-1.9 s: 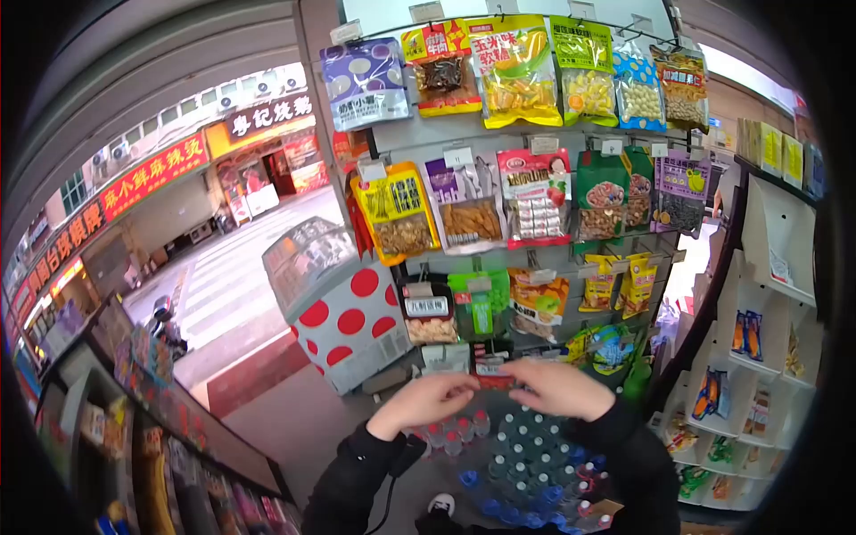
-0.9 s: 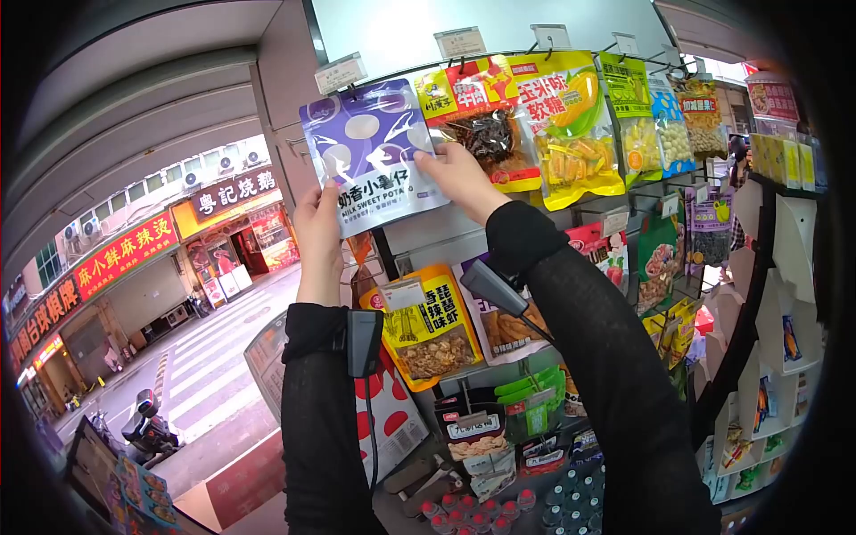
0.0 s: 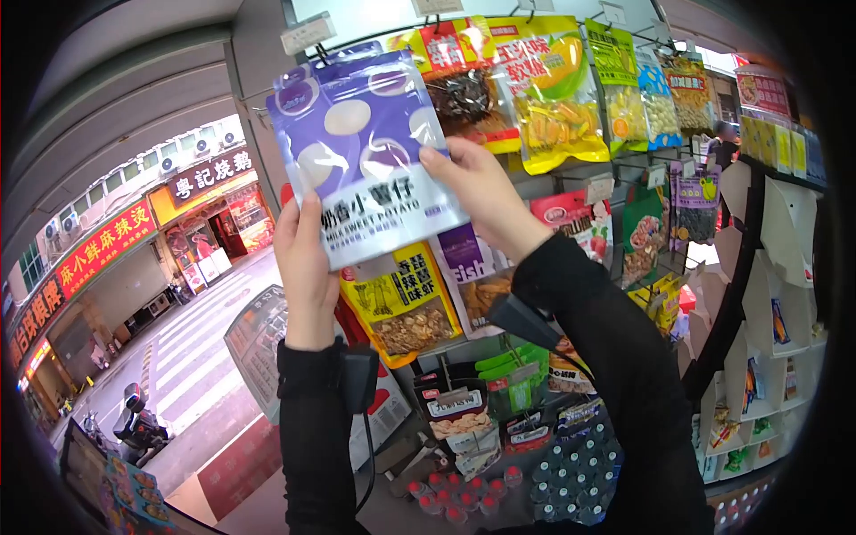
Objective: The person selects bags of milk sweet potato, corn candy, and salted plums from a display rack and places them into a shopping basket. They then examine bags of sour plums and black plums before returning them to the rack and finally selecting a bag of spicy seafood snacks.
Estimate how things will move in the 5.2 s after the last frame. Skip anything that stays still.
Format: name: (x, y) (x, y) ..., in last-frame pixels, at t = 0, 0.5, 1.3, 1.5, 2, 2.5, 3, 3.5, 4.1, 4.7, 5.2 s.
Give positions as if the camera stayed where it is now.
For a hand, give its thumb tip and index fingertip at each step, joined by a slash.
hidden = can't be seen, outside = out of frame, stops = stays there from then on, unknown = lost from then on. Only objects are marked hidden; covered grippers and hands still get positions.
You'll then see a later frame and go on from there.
purple milk sweet potato bag: (368, 158) (436, 227) (427, 157) (447, 134) (469, 118) (466, 102) (507, 208) (568, 383) (713, 501) hidden hidden
red and yellow spicy beef bag: (464, 88) (464, 88) (443, 54) (439, 40) (447, 21) (445, 6) (493, 95) (577, 315) (734, 457) hidden hidden
left hand: (310, 197)/(322, 186) (391, 245)/(408, 242) (365, 146)/(384, 154) (390, 120)/(407, 129) (410, 100)/(427, 109) (410, 79)/(421, 97) (443, 206)/(459, 200) (528, 385)/(533, 390) (698, 498)/(698, 493) unknown
right hand: (422, 155)/(415, 161) (524, 151)/(518, 157) (487, 110)/(501, 113) (498, 96)/(497, 106) (521, 75)/(506, 73) (523, 67)/(507, 64) (580, 188)/(562, 169) (606, 408)/(599, 393) (722, 514)/(718, 515) unknown

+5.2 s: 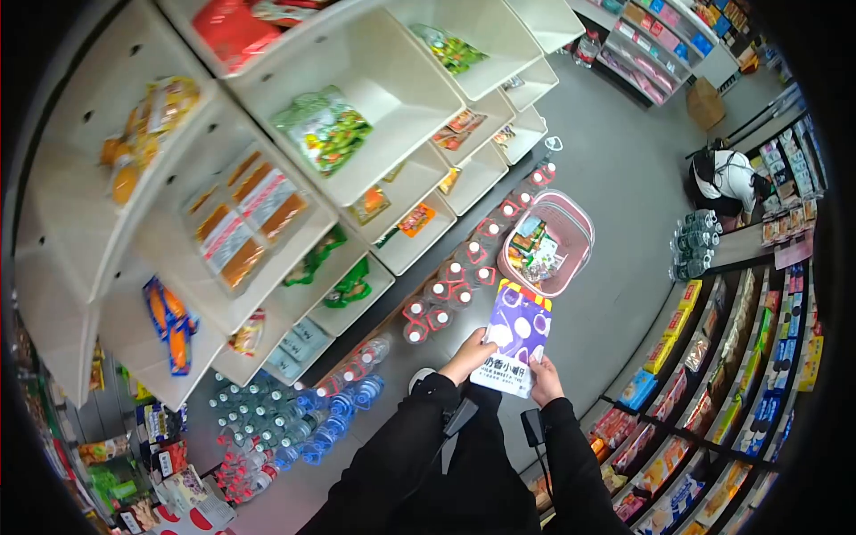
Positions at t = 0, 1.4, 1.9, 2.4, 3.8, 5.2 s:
purple milk sweet potato bag: (515, 340) (549, 254) hidden hidden hidden hidden
left hand: (494, 345)/(497, 335) (471, 351)/(471, 346) (327, 533)/(322, 522) outside unknown
right hand: (530, 357)/(525, 351) (499, 341)/(495, 340) outside outside unknown

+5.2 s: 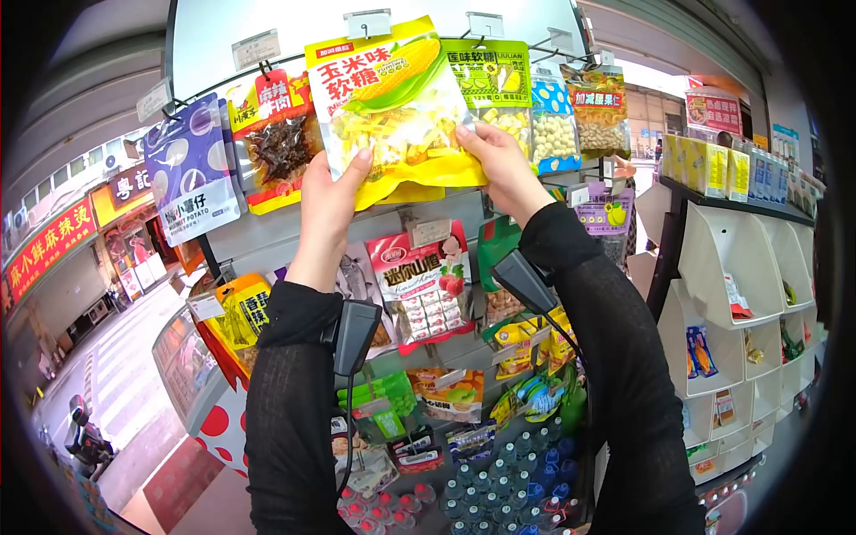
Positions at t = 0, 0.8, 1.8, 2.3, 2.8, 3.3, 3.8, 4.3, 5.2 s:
yellow corn candy bag: (395, 114) (425, 190) (431, 490) (353, 509) (360, 508) (312, 445) (319, 446) (326, 469) (370, 458)
black salted plum bag: (325, 427) (325, 427) (325, 427) (325, 427) (325, 427) (325, 427) (320, 424) (332, 458) (362, 444)
left hand: (367, 153)/(364, 148) (406, 242)/(396, 223) (441, 533)/(431, 518) (349, 532)/(341, 507) (353, 522)/(352, 508) (313, 464)/(305, 453) (316, 462)/(308, 449) (324, 489)/(316, 476) (367, 474)/(357, 461)
right hand: (458, 128)/(445, 135) (497, 214)/(483, 220) (484, 517)/(474, 497) (388, 530)/(386, 509) (396, 527)/(391, 510) (359, 434)/(359, 419) (355, 433)/(354, 431) (364, 451)/(359, 448) (404, 427)/(410, 414)

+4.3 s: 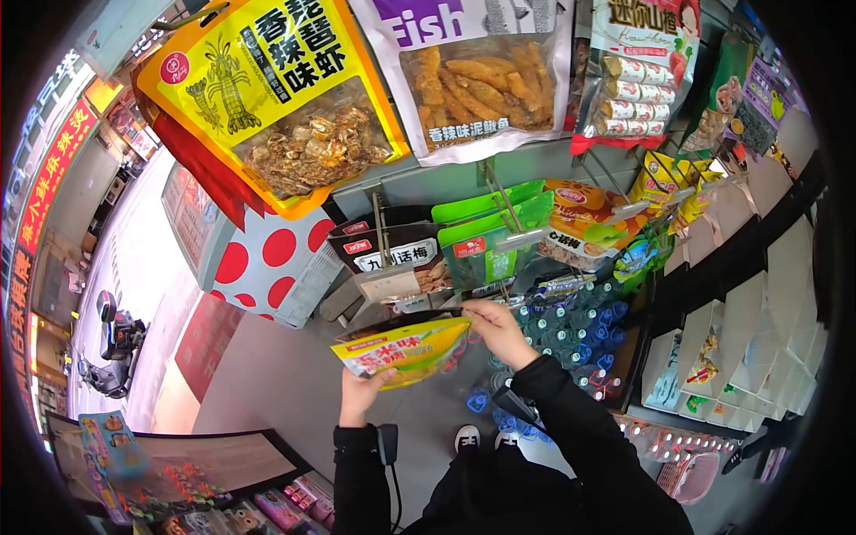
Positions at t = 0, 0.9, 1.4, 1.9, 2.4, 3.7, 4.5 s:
yellow corn candy bag: (404, 350) (455, 332) (458, 342) (469, 393) (522, 418) (698, 475) (681, 487)
black salted plum bag: (405, 321) (447, 291) (459, 304) (461, 353) (529, 375) hidden hidden
green plum snack bag: (496, 243) (501, 239) (517, 257) (517, 342) (590, 385) (741, 448) hidden
left hand: (393, 373)/(379, 351) (461, 350)/(445, 327) (468, 351)/(455, 327) (477, 409)/(470, 387) (526, 451)/(527, 421) (714, 479)/(714, 472) (697, 479)/(696, 475)
right hand: (466, 316)/(456, 309) (522, 274)/(527, 252) (546, 288)/(534, 282) (542, 375)/(531, 378) (568, 462)/(595, 422) (719, 483)/(719, 478) (688, 493)/(681, 497)

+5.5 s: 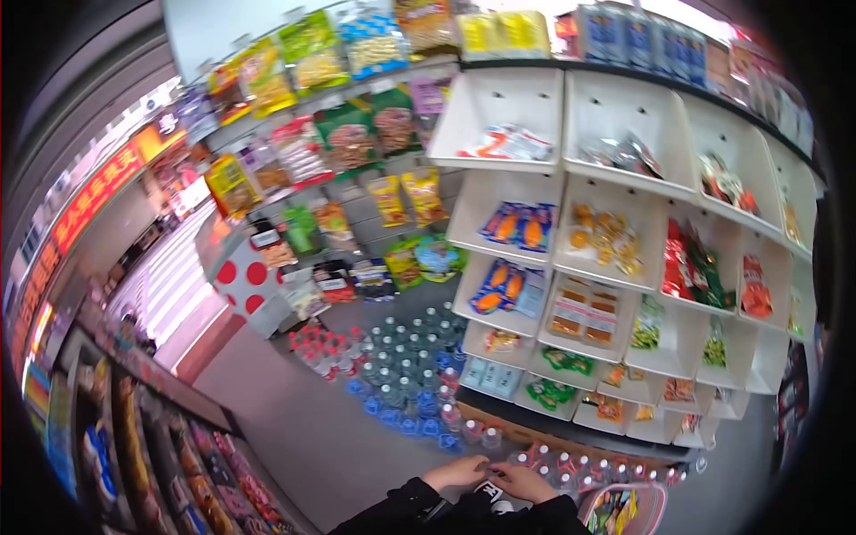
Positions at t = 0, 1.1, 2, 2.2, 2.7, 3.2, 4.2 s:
black salted plum bag: (272, 245) (272, 245) (272, 245) (272, 245) (272, 246) (265, 256) (291, 256)
left hand: (485, 473)/(486, 462) (282, 400)/(290, 392) (250, 272)/(255, 270) (250, 254)/(252, 251) (256, 245)/(253, 241) (250, 247)/(251, 244) (277, 243)/(281, 238)
right hand: (491, 480)/(491, 468) (301, 405)/(306, 398) (270, 266)/(272, 259) (270, 248)/(274, 237) (273, 240)/(280, 229) (267, 243)/(270, 247) (303, 229)/(310, 224)

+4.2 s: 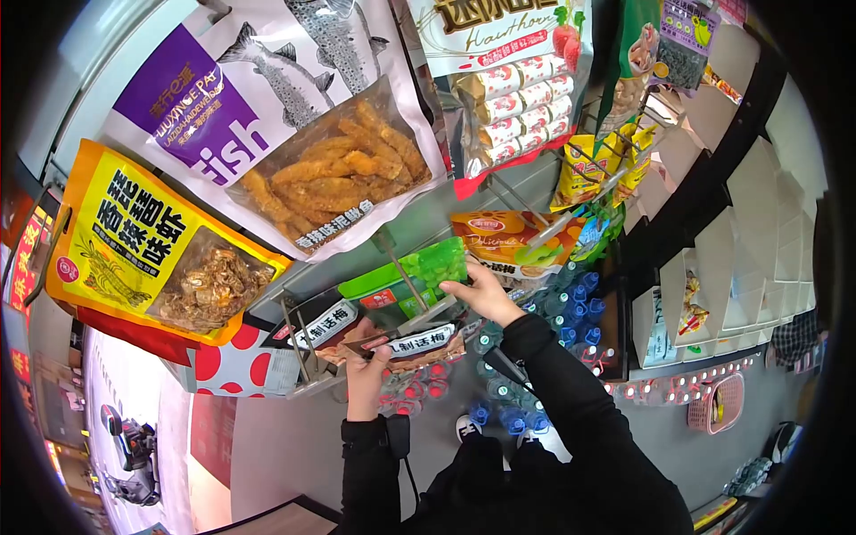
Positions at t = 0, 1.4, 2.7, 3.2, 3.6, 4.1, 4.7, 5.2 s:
black salted plum bag: (408, 346) (442, 391) (675, 365) (668, 286) (642, 246) (655, 238) (662, 291) (705, 386)
green plum snack bag: (408, 281) (435, 343) (682, 315) (674, 242) (657, 209) (670, 205) (672, 260) (714, 354)
small yellow snack bag: (633, 160) (633, 160) (633, 160) (633, 160) (633, 160) (648, 160) (671, 237) (718, 325)
left hand: (388, 350)/(368, 322) (420, 392)/(417, 379) (685, 355)/(673, 343) (672, 262)/(664, 253) (649, 225)/(639, 209) (660, 213)/(654, 203) (670, 269)/(651, 239) (722, 361)/(710, 314)
right hand: (443, 285)/(445, 262) (476, 345)/(467, 340) (703, 341)/(699, 328) (710, 198)/(690, 190) (654, 193)/(650, 161) (659, 192)/(652, 175) (681, 261)/(672, 235) (735, 349)/(720, 309)

